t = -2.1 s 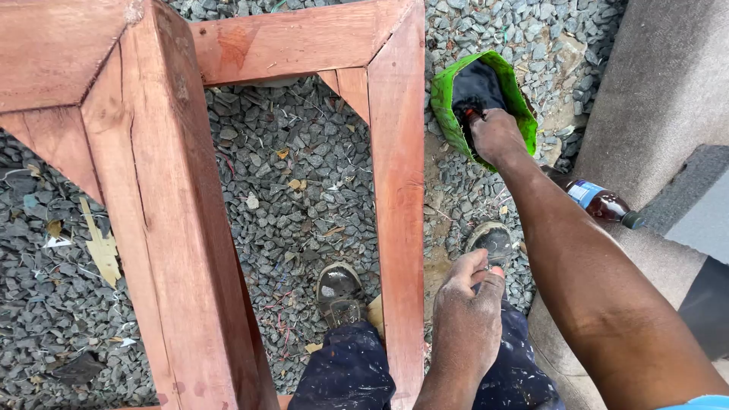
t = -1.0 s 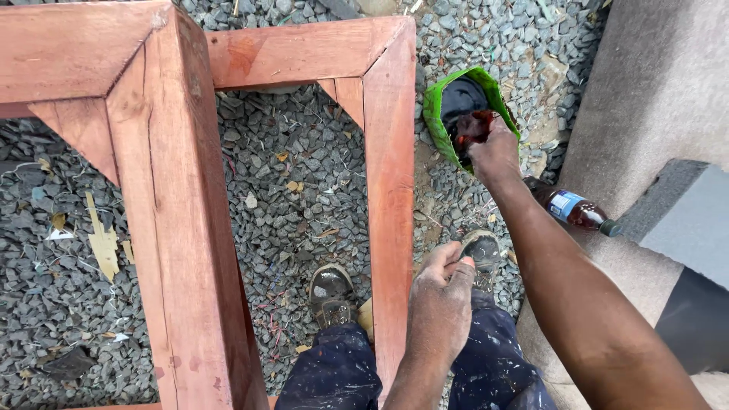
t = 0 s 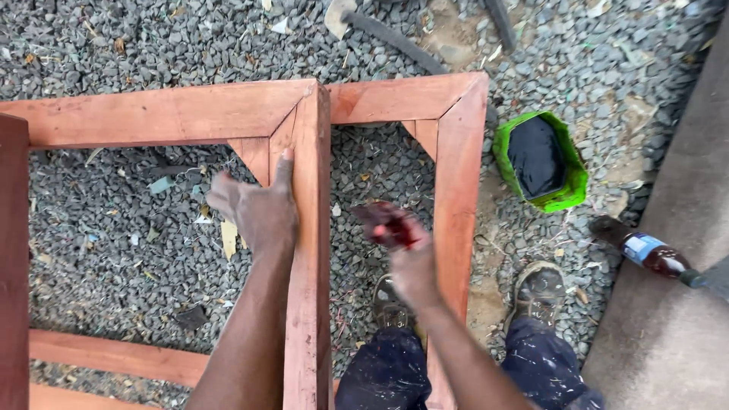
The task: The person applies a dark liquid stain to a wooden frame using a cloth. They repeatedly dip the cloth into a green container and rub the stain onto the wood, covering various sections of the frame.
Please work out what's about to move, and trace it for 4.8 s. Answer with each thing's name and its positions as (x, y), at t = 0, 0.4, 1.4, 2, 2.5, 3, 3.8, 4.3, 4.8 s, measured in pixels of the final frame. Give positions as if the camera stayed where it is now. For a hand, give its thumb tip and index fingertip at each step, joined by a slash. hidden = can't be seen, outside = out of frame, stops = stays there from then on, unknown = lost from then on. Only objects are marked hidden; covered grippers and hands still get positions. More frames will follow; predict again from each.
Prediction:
stain-soaked cloth: (387, 224) (345, 174) (346, 188) (348, 84) (346, 236) (340, 82) (344, 104) (346, 296) (347, 70)
left hand: (291, 157)/(231, 174) (286, 155)/(285, 205) (281, 149)/(282, 201) (280, 153)/(287, 207) (278, 157)/(284, 206) (278, 155)/(285, 203) (280, 150)/(282, 199) (278, 157)/(283, 209) (285, 159)/(284, 204)
right hand: (376, 227)/(384, 208) (324, 169)/(327, 165) (328, 179)/(324, 182) (332, 87)/(335, 73) (332, 238)/(327, 235) (328, 87)/(327, 79) (328, 112)/(328, 113) (327, 299)/(335, 288) (330, 75)/(332, 58)

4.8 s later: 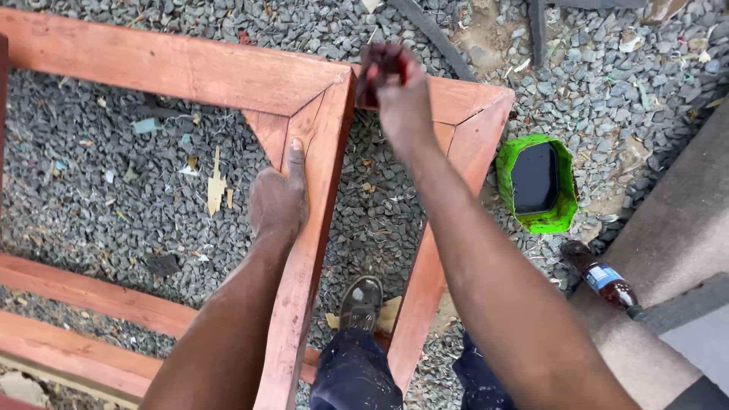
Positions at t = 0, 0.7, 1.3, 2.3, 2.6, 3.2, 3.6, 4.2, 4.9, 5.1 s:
stain-soaked cloth: (384, 68) (341, 246) (348, 180) outside (334, 265) outside (336, 279) (302, 396) (363, 152) (340, 273)
left hand: (303, 148)/(290, 188) (301, 149)/(287, 189) (295, 148)/(291, 194) (274, 301)/(271, 282) (273, 306)/(273, 314) (272, 309)/(267, 302) (274, 307)/(267, 308) (274, 306)/(267, 298) (274, 300)/(271, 310) (279, 301)/(271, 310)
right hand: (365, 69)/(371, 51) (337, 252)/(334, 238) (341, 185)/(337, 185) outside (325, 270)/(329, 255) outside/(300, 400) (318, 278)/(323, 269) (289, 405)/(307, 361) (346, 151)/(349, 138) (325, 266)/(320, 263)

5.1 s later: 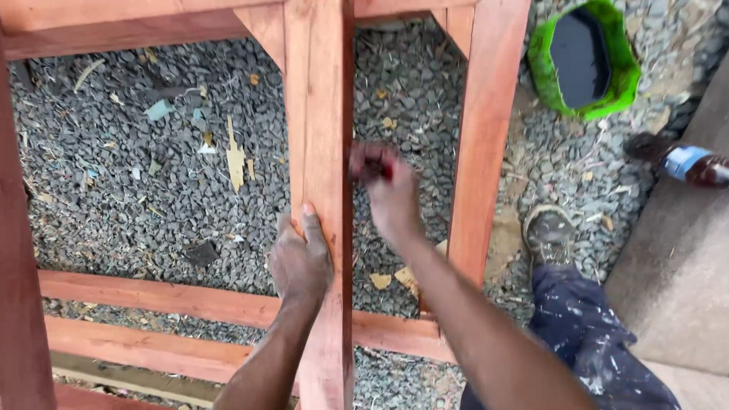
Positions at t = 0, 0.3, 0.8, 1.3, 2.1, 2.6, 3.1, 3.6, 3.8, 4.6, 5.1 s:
stain-soaked cloth: (372, 165) (369, 372) (365, 288) (365, 139) (570, 195) (607, 131) (599, 186) (600, 266) (610, 264) (566, 222) (567, 226)
green plastic container: (583, 58) (583, 58) (583, 58) (583, 58) (583, 58) (575, 56) (576, 118) (553, 230) (559, 235) stops
left hand: (311, 208)/(306, 230) (302, 213)/(307, 228) (307, 210)/(290, 211) (303, 213)/(298, 229) (358, 252)/(339, 235) (585, 275)/(569, 250) (563, 335)/(552, 314) (569, 389)/(562, 368) (579, 382)/(572, 362) (576, 326)/(569, 314) (576, 324)/(572, 312)
right hand: (354, 162)/(348, 155) (349, 385)/(354, 365) (351, 293)/(346, 291) (343, 142)/(349, 138) (558, 187)/(570, 180) (614, 111)/(617, 110) (618, 173)/(611, 160) (605, 260)/(597, 247) (610, 265)/(606, 248) (569, 245)/(558, 227) (557, 236)/(571, 220)

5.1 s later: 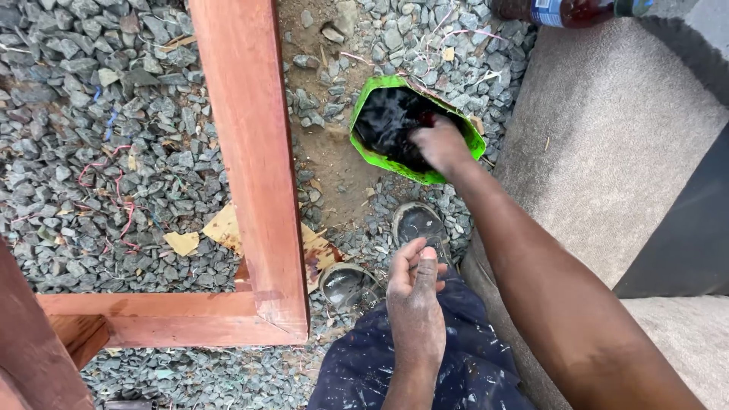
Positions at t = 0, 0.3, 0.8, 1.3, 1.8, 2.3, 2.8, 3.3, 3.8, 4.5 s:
stain-soaked cloth: (427, 123) (420, 142) (416, 126) (407, 127) (415, 141) (434, 145) (280, 181) outside outside (30, 356)
left hand: (428, 254)/(426, 239) (428, 252)/(428, 238) (420, 253)/(422, 239) (413, 251)/(417, 238) (340, 264)/(340, 254) outside unknown
right hand: (413, 137)/(434, 118) (409, 132)/(413, 121) (409, 122)/(411, 137) (407, 125)/(410, 143) (414, 160)/(425, 128) (414, 144)/(422, 138) (241, 187)/(248, 142) outside outside outside/(2, 362)

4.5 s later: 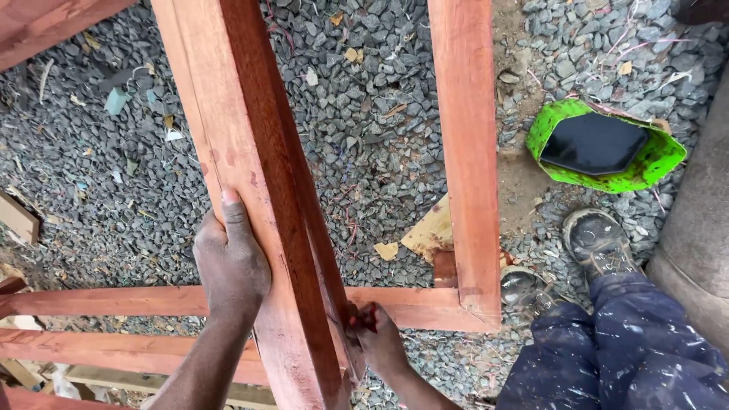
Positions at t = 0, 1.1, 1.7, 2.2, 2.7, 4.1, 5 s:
stain-soaked cloth: (361, 320) (370, 368) (351, 317) (329, 248) (344, 285) (358, 333) (326, 334)
left hand: (224, 189)/(246, 229) (227, 203)/(243, 247) (226, 205)/(244, 237) (239, 204)/(244, 221) (224, 211)/(247, 231) (264, 352)/(278, 347) (258, 359)/(282, 344)
right hand: (344, 320)/(348, 323) (363, 375)/(361, 366) (348, 317)/(345, 308) (320, 258)/(324, 259) (343, 291)/(341, 286) (349, 336)/(352, 332) (313, 333)/(314, 333)

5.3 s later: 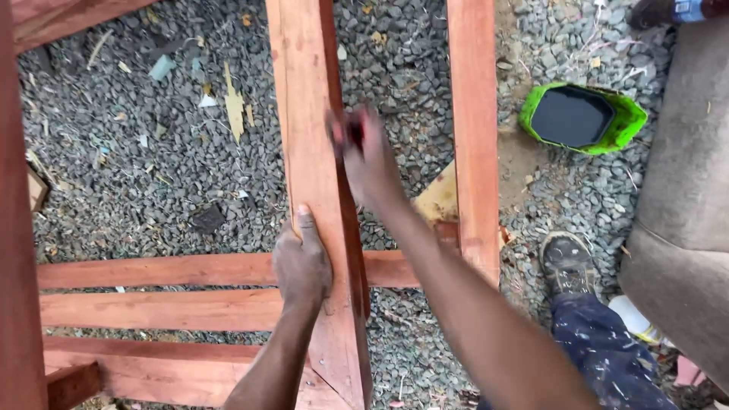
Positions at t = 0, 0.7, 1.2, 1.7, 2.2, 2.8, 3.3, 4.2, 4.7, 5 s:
stain-soaked cloth: (347, 130) (350, 87) (380, 348) (374, 368) (379, 398) (388, 397) (451, 377) (577, 132) (569, 141) (562, 173)
green plastic container: (582, 118) (582, 118) (582, 118) (582, 118) (582, 118) (582, 118) (582, 118) (582, 118) (571, 114) (565, 149)
left hand: (301, 206)/(312, 230) (309, 201)/(302, 216) (307, 202)/(305, 228) (305, 214)/(285, 218) (317, 343)/(290, 330) (345, 343)/(304, 334) (349, 357)/(311, 348) (540, 251)/(524, 234) (519, 214)/(505, 196) (519, 201)/(508, 183)
right hand: (338, 135)/(337, 137) (337, 89)/(336, 100) (365, 338)/(363, 338) (360, 359)/(358, 358) (368, 402)/(366, 398) (379, 393)/(377, 379) (451, 367)/(449, 359) (574, 144)/(565, 128) (566, 156)/(565, 149) (556, 184)/(563, 186)

